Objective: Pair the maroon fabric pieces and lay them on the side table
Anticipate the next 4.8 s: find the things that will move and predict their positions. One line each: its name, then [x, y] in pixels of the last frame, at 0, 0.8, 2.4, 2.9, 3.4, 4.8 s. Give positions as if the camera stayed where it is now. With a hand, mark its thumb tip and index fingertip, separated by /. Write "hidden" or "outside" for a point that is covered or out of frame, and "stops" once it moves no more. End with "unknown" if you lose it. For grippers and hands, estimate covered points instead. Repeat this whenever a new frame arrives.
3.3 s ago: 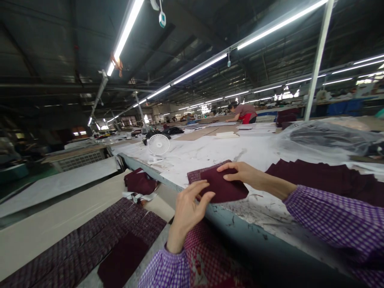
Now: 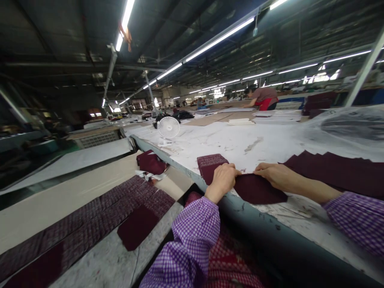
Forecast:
maroon fabric piece: [258, 190] [257, 190] [324, 168] stops
maroon fabric piece: [211, 166] [211, 166] [211, 166] [218, 170] [176, 154] [252, 189]
left hand: [235, 174]/[242, 176] [226, 173]/[229, 171] [227, 181]/[226, 180] [211, 169]/[213, 171] [165, 162]/[167, 164] [238, 165]/[237, 164]
right hand: [263, 175]/[254, 179] [255, 176]/[239, 176] [310, 141]/[299, 143] [227, 167]/[227, 172] unknown

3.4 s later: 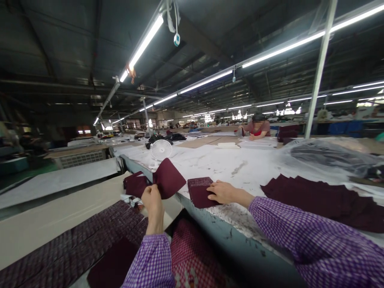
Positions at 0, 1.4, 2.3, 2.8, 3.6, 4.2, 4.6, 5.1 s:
maroon fabric piece: [169, 178] [236, 212] [244, 211] [241, 212] [238, 211] [238, 212] [236, 210] [241, 211]
left hand: [156, 185]/[159, 187] [226, 188]/[225, 187] [233, 194]/[238, 196] [226, 196]/[231, 198] [218, 198]/[222, 201] [211, 199]/[215, 203] [212, 199]/[212, 197] [217, 205]/[214, 200]

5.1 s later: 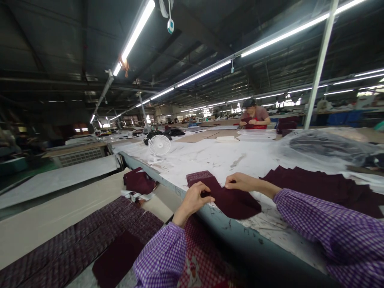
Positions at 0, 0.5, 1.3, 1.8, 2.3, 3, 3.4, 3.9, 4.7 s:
maroon fabric piece: [238, 202] hidden hidden hidden [293, 180] stops
maroon fabric piece: [200, 178] [200, 178] [166, 183] [175, 188] [187, 195] [226, 186] [230, 194] [232, 185] [245, 202]
left hand: [215, 198]/[212, 193] [207, 192]/[211, 192] [174, 181]/[172, 185] unknown

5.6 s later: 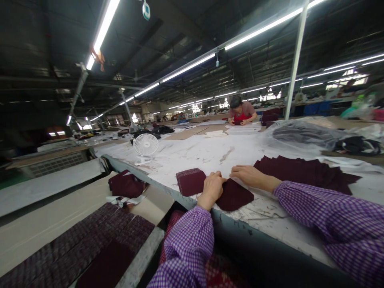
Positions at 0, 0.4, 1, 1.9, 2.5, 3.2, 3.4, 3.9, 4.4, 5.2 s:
maroon fabric piece: [234, 195] [231, 196] [227, 198] [230, 198] [233, 194] [237, 193] [238, 193] [237, 192] [280, 173] [275, 172]
left hand: [222, 183]/[229, 183] [216, 184]/[221, 184] [210, 186]/[214, 188] [203, 186]/[203, 184] [209, 180]/[209, 184] [211, 183]/[210, 182] [209, 183]/[210, 184] [208, 181]/[209, 187] [207, 187]/[207, 188] [191, 180]/[191, 180]
right hand: [236, 176]/[230, 179] [232, 179]/[227, 184] [230, 181]/[218, 186] [222, 187]/[214, 184] [225, 183]/[222, 180] [223, 178]/[218, 177] [223, 178]/[218, 177] [224, 174]/[220, 173] [267, 151]/[273, 152] [200, 181]/[200, 184]

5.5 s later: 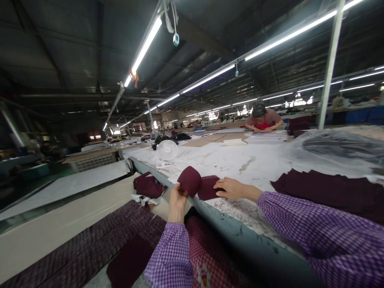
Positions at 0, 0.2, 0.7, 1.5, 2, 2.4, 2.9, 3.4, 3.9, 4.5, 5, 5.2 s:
maroon fabric piece: [190, 181] [180, 187] [205, 192] [248, 206] [249, 207] [249, 207] [250, 207] [249, 207] [244, 206] [240, 207] stops
left hand: [183, 183]/[182, 181] [170, 183]/[169, 181] [207, 188]/[208, 192] [239, 191]/[242, 189] [239, 193]/[244, 191] [239, 192]/[244, 190] [238, 192]/[247, 196] [237, 193]/[248, 194] [226, 192]/[231, 194] [221, 193]/[225, 196] [217, 194]/[221, 195] [214, 191]/[218, 190]
right hand: [217, 193]/[213, 189] [217, 192]/[214, 189] [215, 173]/[215, 186] [251, 189]/[240, 183] [251, 188]/[246, 189] [250, 189]/[249, 192] [256, 188]/[250, 190] [253, 187]/[244, 188] [252, 192]/[247, 197] [244, 194]/[230, 194] [241, 194]/[228, 195] [236, 193]/[222, 194]

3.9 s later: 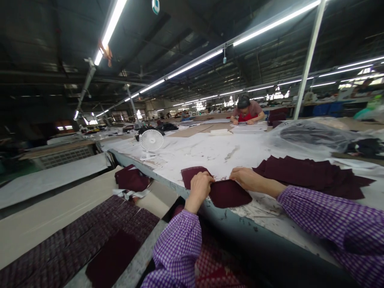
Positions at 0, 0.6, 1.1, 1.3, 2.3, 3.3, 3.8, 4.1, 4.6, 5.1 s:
maroon fabric piece: [229, 194] [224, 196] [225, 196] [226, 196] [295, 169] stops
maroon fabric piece: [193, 175] [193, 175] [193, 175] [193, 175] [197, 174] [166, 174] [179, 173] [218, 186] [231, 195] [232, 196]
left hand: [212, 181]/[217, 182] [207, 182]/[211, 184] [204, 183]/[207, 184] [201, 180]/[204, 180] [198, 177]/[201, 179] [154, 172]/[152, 173] [177, 172]/[178, 174] [216, 190]/[220, 193] [221, 180]/[225, 178] [223, 180]/[227, 181]
right hand: [236, 179]/[232, 184] [229, 181]/[216, 182] [226, 181]/[214, 183] [222, 181]/[208, 183] unknown

